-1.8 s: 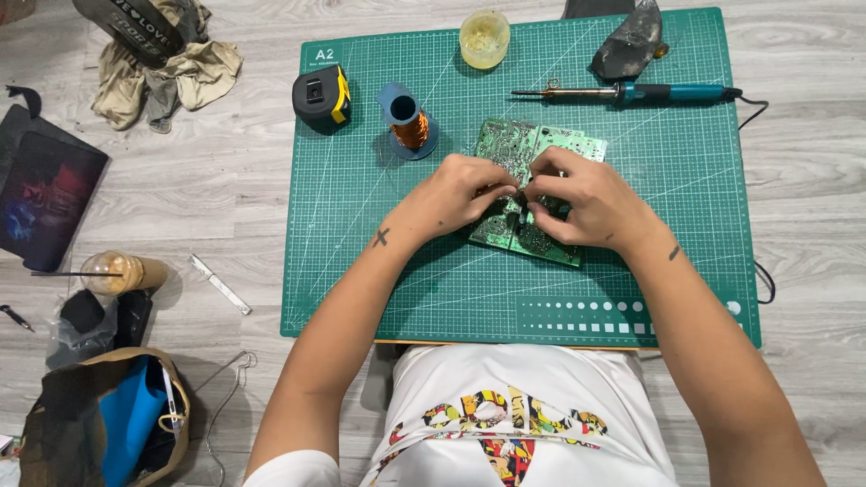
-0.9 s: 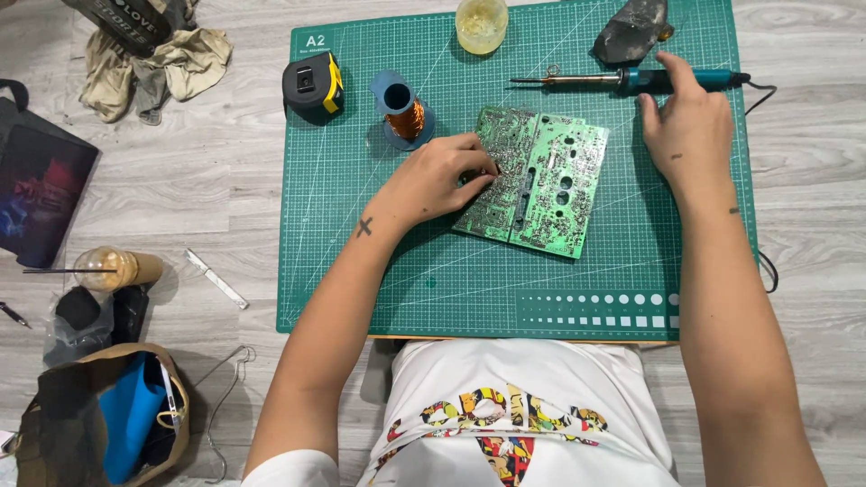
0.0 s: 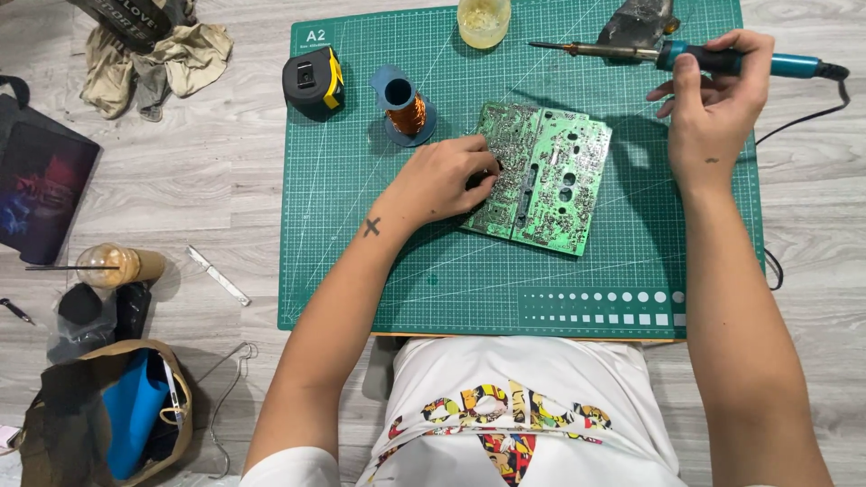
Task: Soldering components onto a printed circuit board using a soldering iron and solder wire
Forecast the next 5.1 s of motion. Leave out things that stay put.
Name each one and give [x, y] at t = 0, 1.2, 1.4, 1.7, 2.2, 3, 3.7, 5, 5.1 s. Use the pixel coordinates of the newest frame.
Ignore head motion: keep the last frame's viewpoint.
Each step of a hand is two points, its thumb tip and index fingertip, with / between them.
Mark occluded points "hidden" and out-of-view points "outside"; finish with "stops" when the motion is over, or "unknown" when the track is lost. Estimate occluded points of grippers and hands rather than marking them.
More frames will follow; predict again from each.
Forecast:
teal-handled soldering iron: [671, 55] [651, 104] [646, 105] [638, 105] [638, 105] [646, 102] [658, 97] [656, 90] [655, 91]
right hand: [681, 53]/[715, 46] [654, 81]/[689, 62] [642, 84]/[657, 73] [630, 89]/[650, 83] [626, 90]/[650, 85] [653, 78]/[670, 77] [673, 76]/[685, 70] [644, 79]/[665, 65] [643, 80]/[664, 64]

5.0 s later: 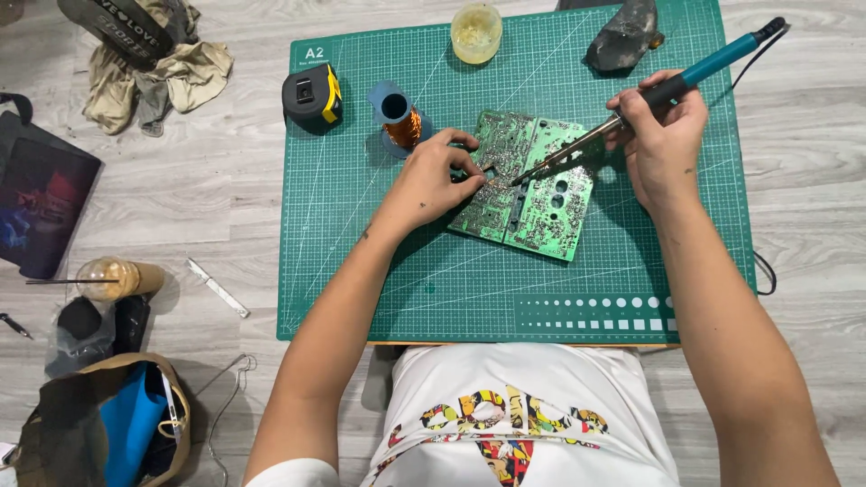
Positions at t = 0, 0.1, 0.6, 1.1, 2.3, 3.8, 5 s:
teal-handled soldering iron: [639, 106] [638, 106] [648, 104] [647, 105] [660, 93] [608, 124] [606, 127]
left hand: [479, 181]/[473, 183] [479, 181]/[473, 184] [477, 182]/[471, 182] [476, 182]/[468, 183] [478, 182]/[474, 176] [500, 161]/[507, 146] [501, 161]/[503, 152]
right hand: [629, 94]/[649, 81] [628, 95]/[648, 80] [658, 86]/[660, 83] [653, 88]/[657, 84] [651, 90]/[665, 71] [601, 135]/[613, 108] [604, 132]/[612, 112]

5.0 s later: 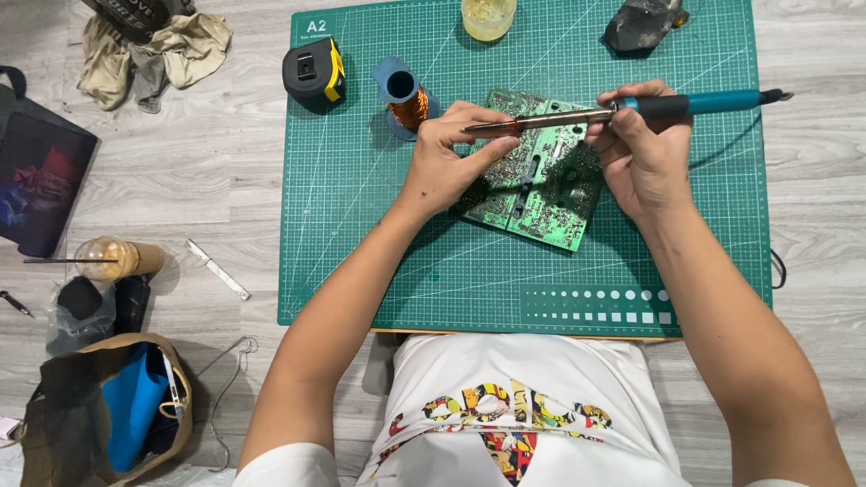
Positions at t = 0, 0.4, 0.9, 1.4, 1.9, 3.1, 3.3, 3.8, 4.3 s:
teal-handled soldering iron: [625, 110] [637, 107] [664, 93] stops
left hand: [512, 145]/[515, 136] [510, 144]/[512, 119] [503, 174]/[488, 167] [492, 178]/[482, 166] [485, 167]/[484, 157] [494, 171]/[486, 158] stops
right hand: [623, 116]/[633, 94] [639, 107]/[648, 88] [643, 104]/[663, 74] [654, 90]/[661, 80] [653, 89]/[656, 81] stops

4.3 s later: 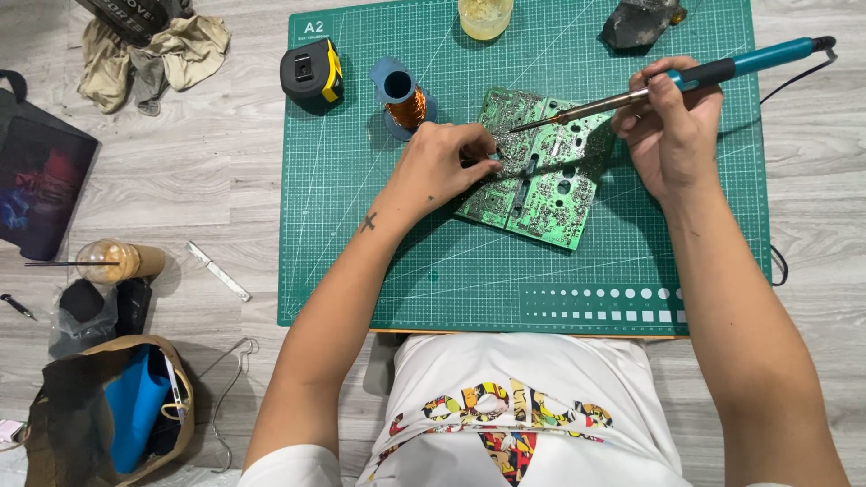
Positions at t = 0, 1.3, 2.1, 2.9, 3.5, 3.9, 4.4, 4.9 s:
left hand: [497, 166]/[489, 152] [490, 163]/[486, 151] [485, 166]/[488, 150] [486, 165]/[479, 163] [483, 166]/[476, 166] [479, 155]/[472, 155] stops

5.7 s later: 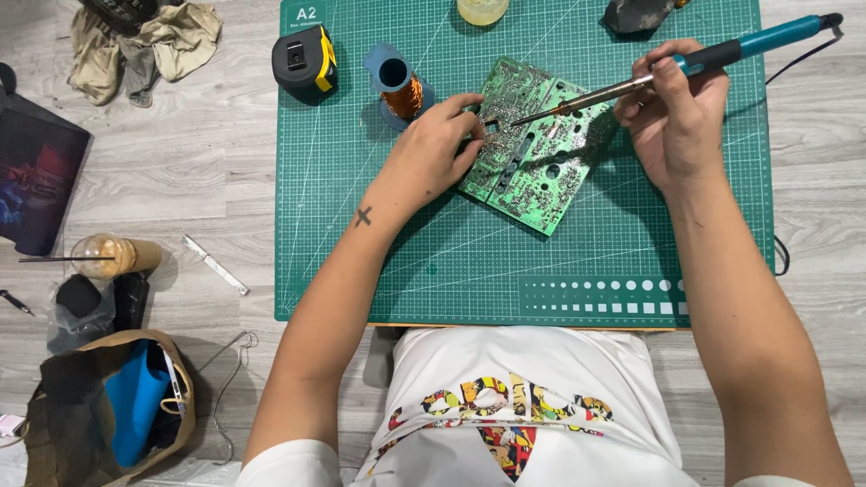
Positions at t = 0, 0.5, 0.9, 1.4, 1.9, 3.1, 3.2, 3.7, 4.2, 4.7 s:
green printed circuit board: [532, 146] [534, 145] [531, 148] [514, 209] [519, 203] [521, 202] [521, 201] [522, 200] stops
left hand: [476, 145]/[470, 141] [476, 143]/[469, 140] [473, 141]/[469, 138] [498, 164]/[493, 169] [501, 158]/[497, 162] [499, 160]/[497, 158] [499, 160]/[495, 159] [496, 160]/[490, 162] [496, 159]/[492, 161] [495, 167]/[496, 158]

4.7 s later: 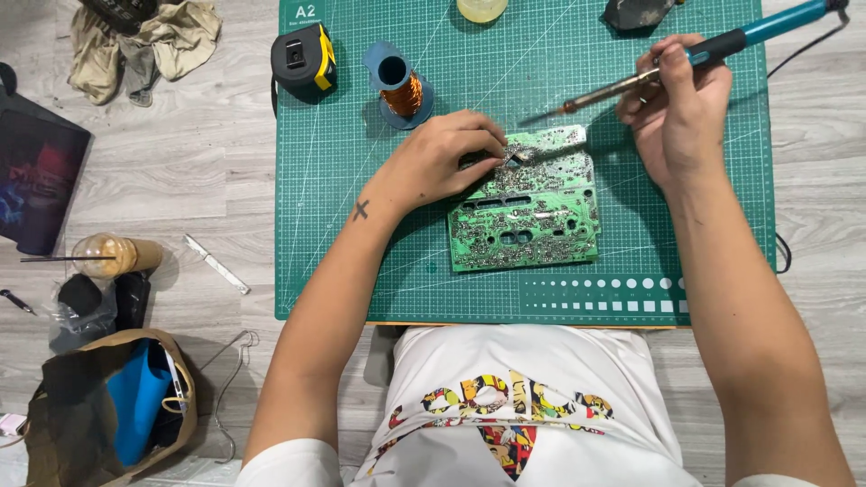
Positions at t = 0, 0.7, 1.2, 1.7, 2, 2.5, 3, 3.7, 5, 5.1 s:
teal-handled soldering iron: [674, 64] [663, 56] [667, 56] [677, 59] [688, 62] [660, 76] [671, 56] [676, 41] [667, 54] [664, 53]
left hand: [495, 164]/[495, 155] [500, 133]/[500, 133] [503, 125]/[500, 121] [495, 115]/[495, 108] [496, 126]/[495, 123] [490, 146]/[479, 140] [498, 133]/[494, 129] [497, 126]/[492, 123] [490, 130]/[480, 127] [490, 130]/[480, 127]
right hand: [673, 49]/[663, 50] [652, 52]/[659, 28] [671, 43]/[662, 31] [678, 41]/[665, 33] [668, 47]/[677, 31] [634, 67]/[644, 50] [631, 60]/[642, 40] [625, 55]/[641, 31] [622, 60]/[639, 34] [620, 61]/[638, 34]

